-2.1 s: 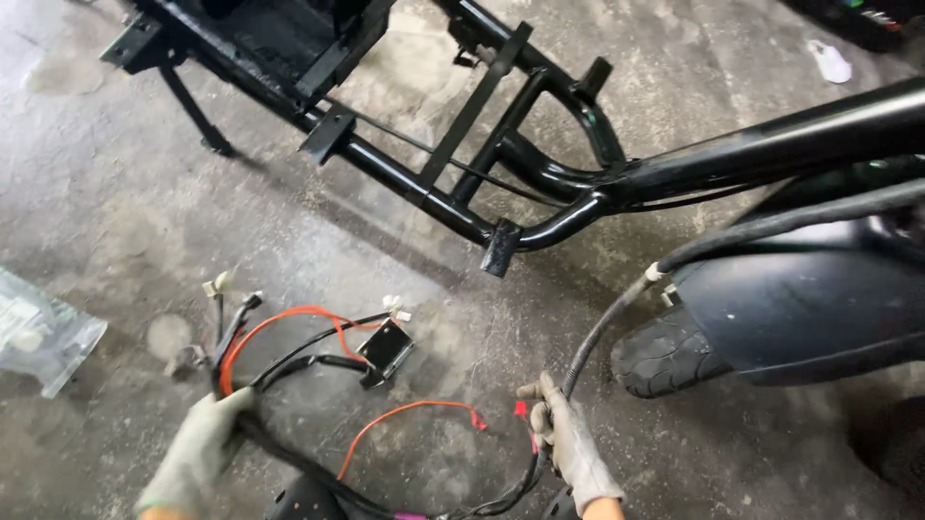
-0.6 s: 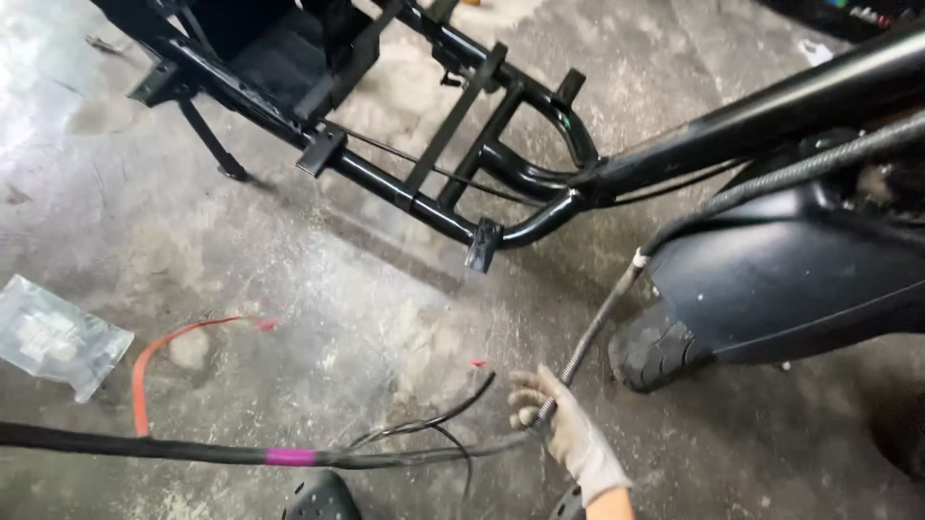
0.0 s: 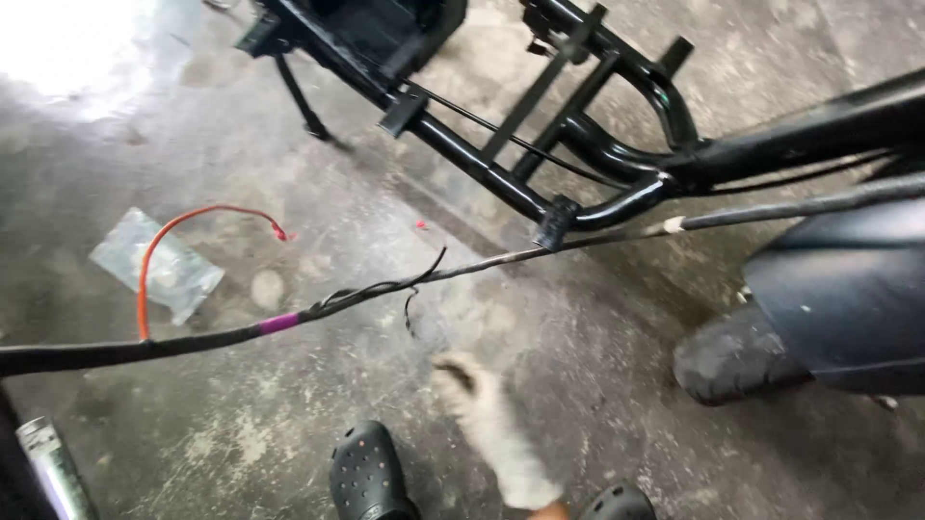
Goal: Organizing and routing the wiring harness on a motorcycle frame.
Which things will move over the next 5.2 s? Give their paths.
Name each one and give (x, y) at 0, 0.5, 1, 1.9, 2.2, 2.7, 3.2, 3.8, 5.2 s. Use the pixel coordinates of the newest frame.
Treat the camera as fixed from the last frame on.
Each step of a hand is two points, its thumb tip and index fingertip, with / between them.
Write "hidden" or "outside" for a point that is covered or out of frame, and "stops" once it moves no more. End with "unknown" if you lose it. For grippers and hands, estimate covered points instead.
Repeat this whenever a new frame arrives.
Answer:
black wiring harness with orange wires and breaker: (277, 324) (268, 390) (438, 381) (349, 237) (364, 195) (455, 230) stops
thin black brake cable: (556, 162) (556, 162) (556, 162) (556, 162) (556, 162) (579, 154) (578, 169) (616, 195) (589, 111)
left hand: (341, 400)/(355, 378) (331, 439)/(365, 411) (379, 457)/(420, 443) (458, 276)/(449, 255) (482, 225)/(480, 208) (524, 107)/(529, 61) (529, 118)/(527, 69) (531, 110)/(529, 74) (505, 68)/(499, 70)
right hand: (438, 375)/(436, 361) (304, 367)/(273, 351) (583, 328)/(491, 263) (525, 266)/(526, 261) (544, 256)/(551, 254) (704, 197)/(706, 182) (696, 228)/(687, 212) (679, 248)/(665, 234) (708, 181)/(720, 176)

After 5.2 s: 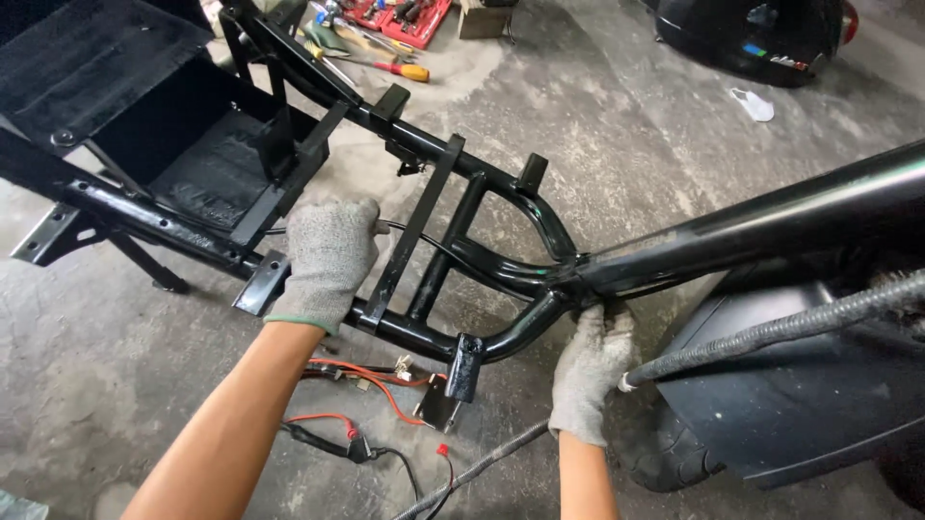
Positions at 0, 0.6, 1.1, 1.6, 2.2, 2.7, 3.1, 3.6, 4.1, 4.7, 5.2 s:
black wiring harness with orange wires and breaker: (347, 448) (347, 448) (347, 448) (347, 448) (347, 448) (347, 448) (347, 448) (347, 448) (347, 448) (347, 448) (281, 413)
left hand: (374, 224)/(368, 225) (389, 231)/(377, 226) (376, 242)/(380, 236) (338, 237)/(353, 241) (336, 219)/(343, 226) (374, 262)/(379, 247) (391, 238)/(388, 224) (394, 240)/(391, 229) (388, 247)/(391, 235) (251, 293)/(248, 267) (270, 418)/(219, 352)
right hand: (594, 302)/(602, 290) (593, 300)/(605, 284) (648, 287)/(683, 265) (625, 290)/(636, 264) (617, 297)/(620, 289) (618, 296)/(619, 282) (624, 293)/(630, 272) (628, 288)/(639, 269) (539, 324)/(525, 317) (551, 337)/(516, 304) (548, 313)/(514, 291)

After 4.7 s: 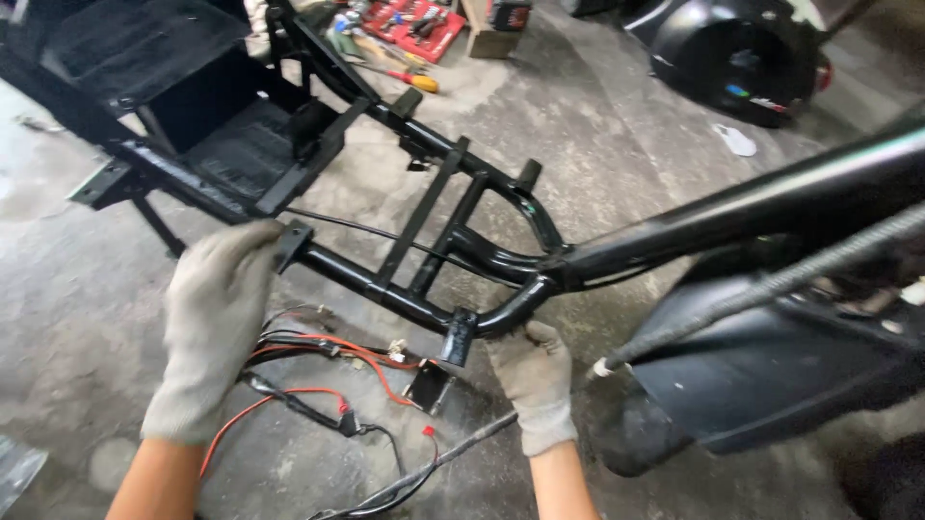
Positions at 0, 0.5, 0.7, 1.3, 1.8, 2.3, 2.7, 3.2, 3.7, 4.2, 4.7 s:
black wiring harness with orange wires and breaker: (335, 422) (280, 387) (260, 375) (254, 366) (255, 395) (250, 386) (281, 388) (331, 382) (338, 376) (354, 372) (357, 357)
left hand: (278, 262)/(276, 238) (269, 395)/(226, 328) (261, 386)/(240, 347) (256, 384)/(254, 373) (281, 384)/(269, 414) (251, 383)/(240, 416) (294, 378)/(279, 411) (335, 389)/(319, 417) (348, 378)/(349, 385) (365, 376)/(349, 381) (355, 368)/(333, 362)
right hand: (537, 327)/(508, 296) (536, 305)/(507, 285) (534, 305)/(504, 284) (519, 327)/(503, 318) (401, 417)/(436, 348) (440, 371)/(443, 348) (460, 325)/(466, 313) (465, 331)/(463, 319) (470, 328)/(472, 317) (458, 335)/(457, 323) (483, 323)/(474, 308)

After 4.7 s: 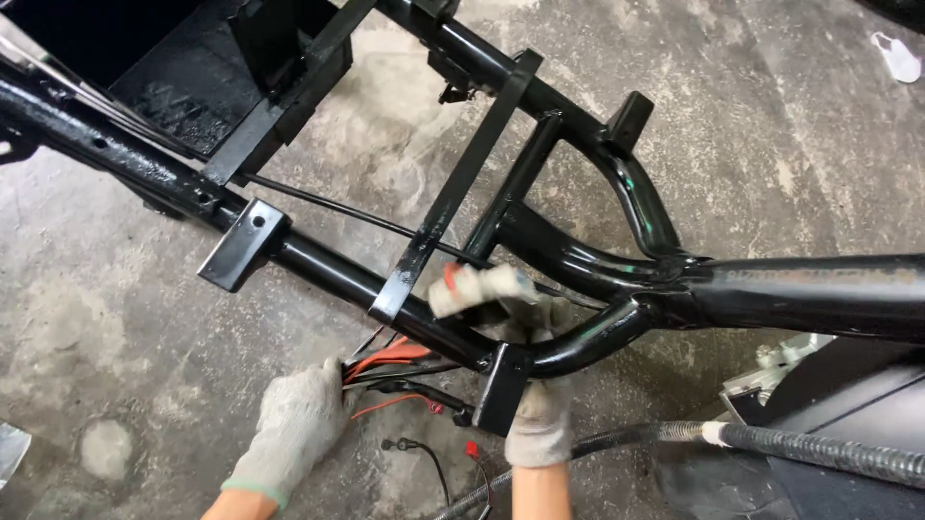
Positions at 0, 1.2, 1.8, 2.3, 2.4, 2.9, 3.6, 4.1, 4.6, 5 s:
black wiring harness with orange wires and breaker: (361, 378) (355, 401) (378, 416) (419, 425) (423, 420) (420, 424) (351, 487) (331, 512) (357, 427) (356, 419)
thin black brake cable: (484, 263) (484, 263) (484, 263) (484, 263) (484, 263) (484, 263) (484, 263) (484, 263) (462, 219) (461, 226)
left hand: (360, 390)/(333, 378) (638, 247)/(615, 176) (160, 148)/(181, 200) (107, 218)/(155, 259) (106, 221)/(164, 257) (110, 192)/(137, 202) (233, 291)/(276, 255) (466, 276)/(485, 236) (386, 211)/(391, 206) (392, 211)/(385, 202)
right hand: (535, 346)/(524, 322) (401, 357)/(440, 348) (452, 361)/(476, 331) (650, 420)/(601, 329) (628, 422)/(582, 326) (552, 343)/(531, 333) (539, 412)/(545, 391) (658, 348)/(625, 249) (492, 279)/(504, 273) (509, 263)/(487, 252)

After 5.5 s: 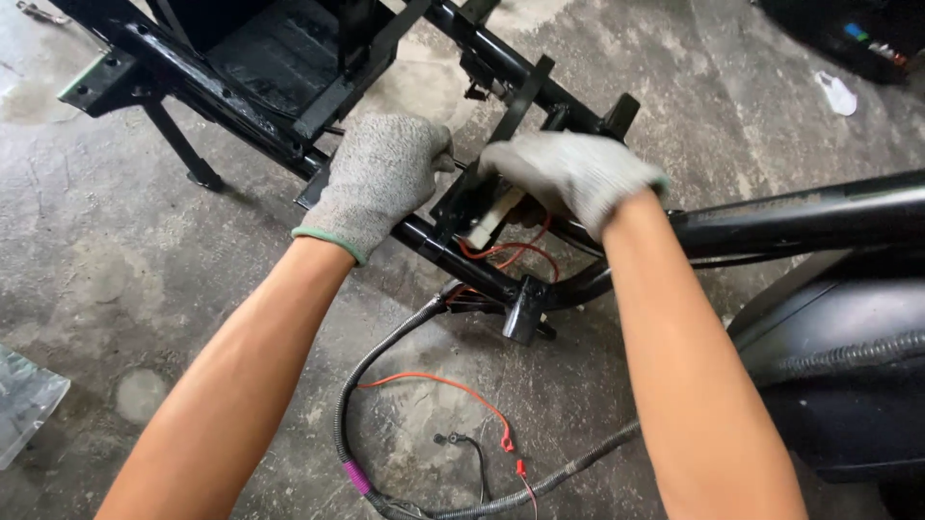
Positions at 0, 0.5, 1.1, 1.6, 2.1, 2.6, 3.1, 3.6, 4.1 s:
black wiring harness with orange wires and breaker: (397, 332) (387, 330) (396, 333) (403, 338) (398, 339) (395, 339) (395, 335) (401, 334) (420, 316)
thin black brake cable: (462, 166) (457, 162) (474, 159) (540, 226) stops
left hand: (432, 166)/(434, 158) (428, 160)/(432, 157) (456, 142)/(449, 138) (452, 87)/(440, 87) (457, 176)/(421, 166) (458, 163)/(429, 155) (464, 176)/(425, 131) (405, 231)/(404, 216) (448, 197)/(461, 202)
right hand: (480, 158)/(492, 176) (483, 230)/(500, 178) (491, 214)/(514, 164) (476, 211)/(493, 168) (486, 190)/(496, 168) (480, 179)/(496, 173) (505, 160)/(508, 150) (513, 185)/(521, 159) (509, 319)/(494, 321)

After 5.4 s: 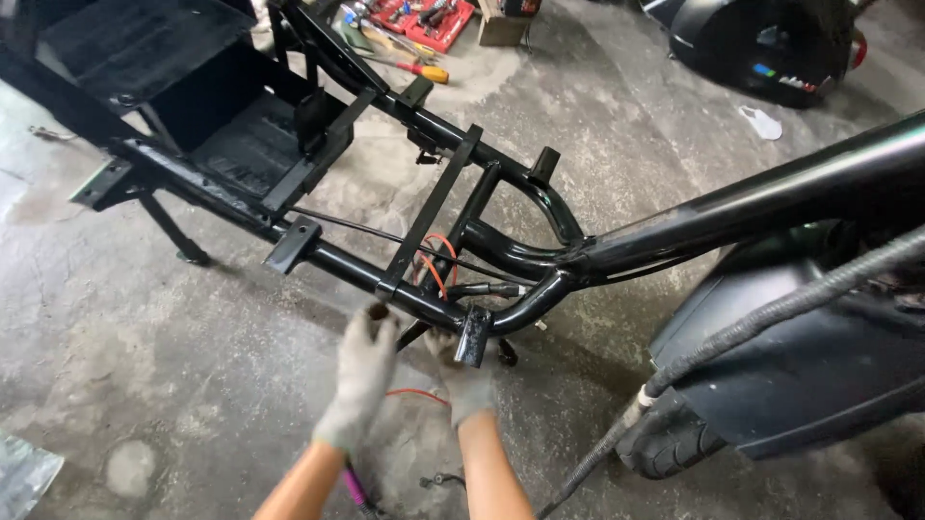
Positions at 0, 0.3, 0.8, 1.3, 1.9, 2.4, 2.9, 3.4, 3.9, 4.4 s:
black wiring harness with orange wires and breaker: (412, 335) (445, 334) (462, 307) (450, 342) (428, 364) (419, 369) (418, 375) (404, 359) (426, 342) (407, 335)
left hand: (391, 319)/(380, 304) (436, 333)/(431, 311) (465, 323)/(457, 316) (439, 317)/(444, 321) (439, 323)/(445, 318) (456, 309)/(459, 292) (432, 339)/(430, 346) (483, 276)/(480, 266) (491, 277)/(483, 263) (499, 262)/(492, 254)
right hand: (469, 323)/(455, 310) (490, 299)/(478, 285) (496, 314)/(484, 303) (518, 316)/(512, 305) (498, 313)/(491, 307) (483, 317)/(489, 296) (561, 299)/(543, 296) (523, 310)/(511, 305) (478, 330)/(495, 311) (465, 333)/(465, 322)

